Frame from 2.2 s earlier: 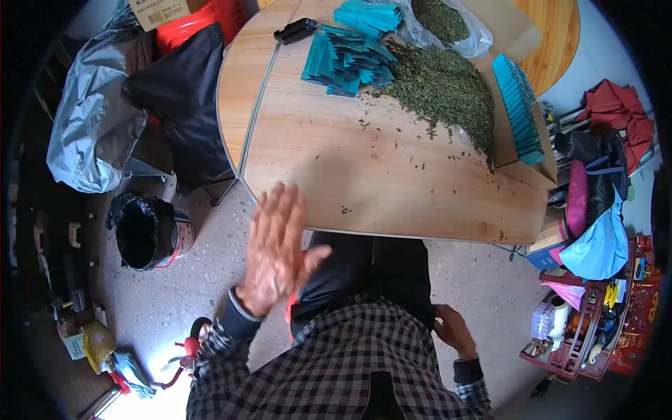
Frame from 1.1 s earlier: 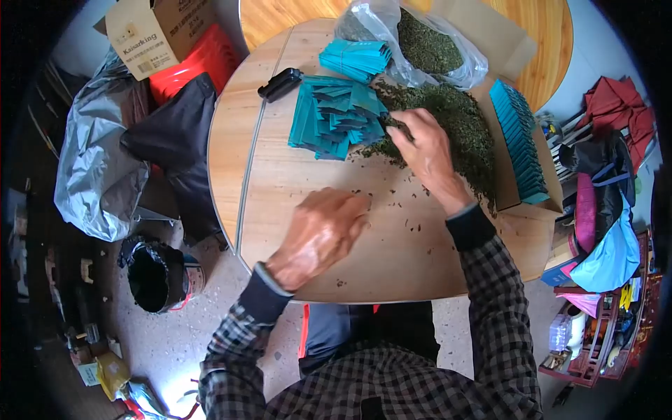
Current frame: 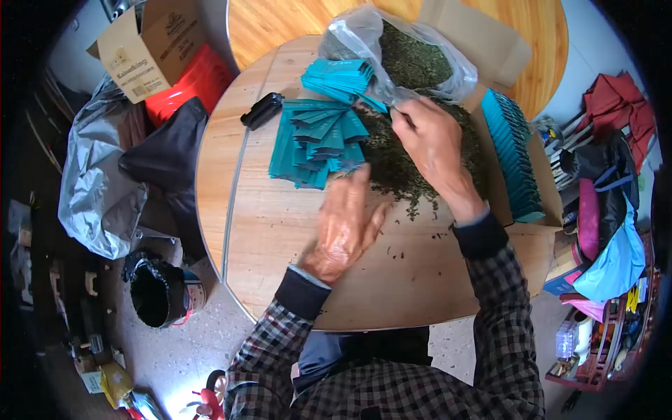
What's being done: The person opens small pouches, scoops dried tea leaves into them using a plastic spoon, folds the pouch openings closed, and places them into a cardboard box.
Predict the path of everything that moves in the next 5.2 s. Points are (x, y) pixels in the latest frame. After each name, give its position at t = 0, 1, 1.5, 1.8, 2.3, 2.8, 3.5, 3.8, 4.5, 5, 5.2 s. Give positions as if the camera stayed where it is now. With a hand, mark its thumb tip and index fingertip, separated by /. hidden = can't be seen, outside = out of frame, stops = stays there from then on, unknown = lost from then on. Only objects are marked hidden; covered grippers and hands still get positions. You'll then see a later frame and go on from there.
teal tea pouch: (372, 103) (409, 222) (410, 234) (411, 233) (415, 232) (414, 227) (406, 227) (392, 211) (366, 182) (376, 192) (380, 200)
clear plastic spoon: (449, 207) (449, 207) (449, 207) (449, 207) (449, 207) (449, 207) (449, 207) (449, 207) (438, 208) (417, 188) (427, 186)
left hand: (379, 208)/(364, 165) (397, 240)/(401, 204) (407, 257)/(405, 224) (412, 248)/(405, 218) (411, 239)/(406, 218) (407, 238)/(408, 197) (397, 250)/(397, 212) (392, 232)/(382, 196) (370, 204)/(359, 186) (381, 212)/(366, 184) (384, 223)/(371, 194)
right hand: (397, 114)/(401, 113) (434, 227)/(433, 219) (436, 249)/(437, 239) (436, 249)/(440, 237) (431, 249)/(425, 237) (429, 230)/(413, 229) (416, 235)/(404, 228) (471, 231)/(476, 212) (458, 219)/(454, 212) (436, 193)/(431, 191) (446, 191)/(445, 185)

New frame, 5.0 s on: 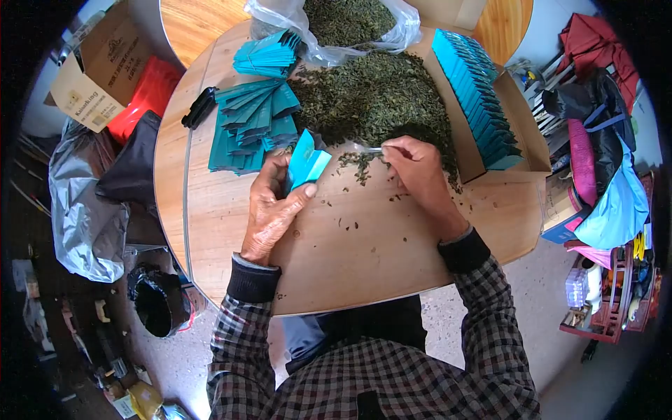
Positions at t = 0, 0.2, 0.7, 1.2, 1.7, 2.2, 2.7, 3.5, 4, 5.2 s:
teal tea pouch: (306, 164) (316, 171) (321, 174) (336, 148) (342, 165) (344, 166) (347, 167) (354, 173) (353, 171) (347, 164)
clear plastic spoon: (366, 149) (377, 145) (392, 145) (422, 160) (406, 145) (417, 156) (400, 166) (388, 161) (380, 158) (391, 154)
left hand: (312, 184)/(297, 157) (324, 194)/(306, 166) (330, 200)/(310, 161) (335, 172)/(314, 139) (342, 186)/(323, 150) (344, 189)/(325, 154) (354, 191)/(328, 157) (348, 197)/(344, 153) (351, 194)/(344, 152) (347, 188)/(328, 150)
right hand: (384, 150)/(380, 149) (396, 147)/(394, 140) (409, 152)/(407, 144) (432, 166)/(429, 161) (422, 155)/(420, 146) (433, 167)/(432, 158) (417, 179)/(413, 169) (388, 168)/(383, 166) (392, 150)/(388, 155) (420, 145)/(413, 147)

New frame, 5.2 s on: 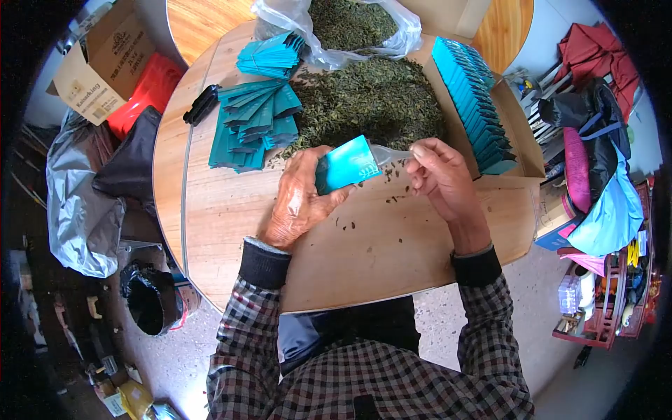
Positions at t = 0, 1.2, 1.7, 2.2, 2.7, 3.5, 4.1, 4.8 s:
teal tea pouch: (346, 165) (334, 155) (340, 160) (343, 163) (347, 166) (347, 167) (343, 162) (328, 150)
clear plastic spoon: (390, 155) (415, 151) (422, 154) (402, 162) (391, 167) (383, 159) (381, 154) (404, 149)
left hand: (345, 188)/(328, 150) (338, 178)/(313, 147) (341, 184)/(321, 147) (344, 187)/(322, 152) (344, 189)/(327, 151) (343, 190)/(329, 151) (343, 186)/(321, 148) (337, 175)/(312, 146)
right hand: (417, 148)/(410, 150) (426, 153)/(427, 149) (438, 167)/(438, 159) (417, 177)/(418, 168) (407, 178)/(406, 171) (395, 148)/(389, 151) (401, 149)/(393, 152) (444, 140)/(437, 141)

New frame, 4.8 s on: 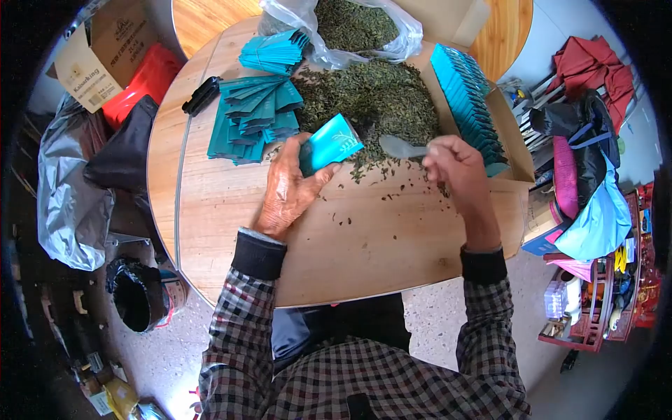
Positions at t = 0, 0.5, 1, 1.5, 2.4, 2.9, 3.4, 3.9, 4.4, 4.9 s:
teal tea pouch: (330, 145) (333, 147) (337, 152) (341, 156) (342, 156) (340, 154) (339, 154) (338, 148) (343, 149) (350, 159)
clear plastic spoon: (402, 148) (401, 149) (409, 153) (388, 151) (373, 144) (371, 142) (375, 139) (404, 164) (403, 161) (406, 155)
left hand: (337, 170)/(313, 141) (338, 170)/(314, 142) (339, 174)/(319, 143) (340, 178)/(319, 144) (339, 178)/(322, 144) (338, 178)/(321, 145) (336, 177)/(318, 143) (339, 172)/(316, 139) (349, 175)/(322, 142) (353, 183)/(329, 144)
right hand: (441, 141)/(435, 142) (411, 153)/(413, 152) (426, 163)/(426, 156) (410, 168)/(407, 160) (401, 161)/(398, 155) (402, 162)/(399, 158) (410, 161)/(402, 151) (428, 188)/(428, 181) (421, 185)/(423, 179) (360, 190)/(374, 167)

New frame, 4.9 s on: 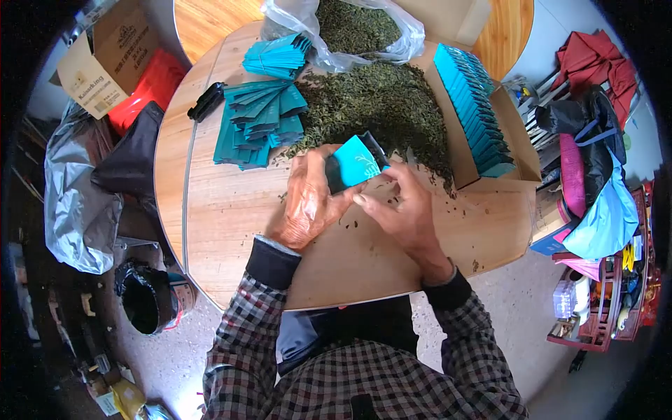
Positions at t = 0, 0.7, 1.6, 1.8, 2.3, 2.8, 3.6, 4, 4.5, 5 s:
teal tea pouch: (355, 163) (384, 176) (385, 180) (381, 180) (379, 182) (369, 169) (364, 174) (366, 180) (369, 182) (372, 186)
left hand: (358, 187)/(333, 148) (343, 198)/(350, 162) (364, 198)/(366, 177) (365, 199)/(367, 179) (363, 201)/(368, 179) (356, 179)/(354, 153) (351, 176)/(349, 168) (359, 185)/(361, 162) (360, 192)/(362, 172) (364, 190)/(366, 178)
right hand: (365, 193)/(378, 170) (384, 193)/(387, 171) (400, 184)/(402, 159) (396, 191)/(391, 173) (394, 198)/(392, 184) (373, 180)/(375, 156) (373, 177)/(371, 166) (376, 184)/(375, 180) (379, 186)/(380, 175) (375, 189)/(377, 181)

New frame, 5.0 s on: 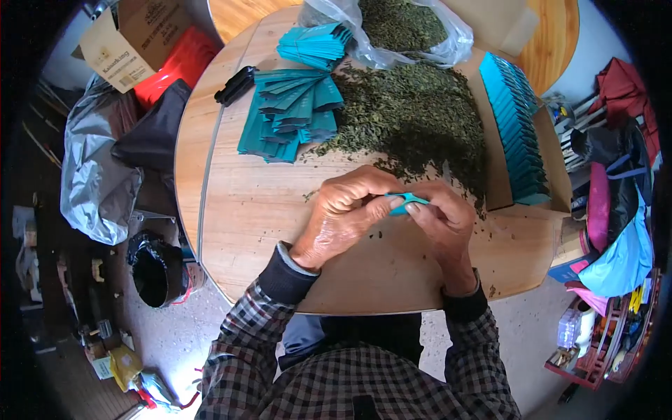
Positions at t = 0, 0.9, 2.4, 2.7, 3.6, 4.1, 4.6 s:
teal tea pouch: (405, 203) (407, 205) (526, 236) (581, 164) (533, 118) hidden hidden
left hand: (396, 207)/(400, 194) (402, 209)/(406, 198) (396, 198)/(395, 162) (386, 183)/(391, 166) (379, 180)/(382, 171) (380, 182)/(386, 171) (385, 190)/(384, 186)
right hand: (407, 205)/(411, 198) (407, 210)/(413, 202) (529, 247)/(530, 242) (589, 175)/(586, 169) (525, 130)/(523, 120) (532, 135)/(530, 124) (399, 116)/(394, 104)

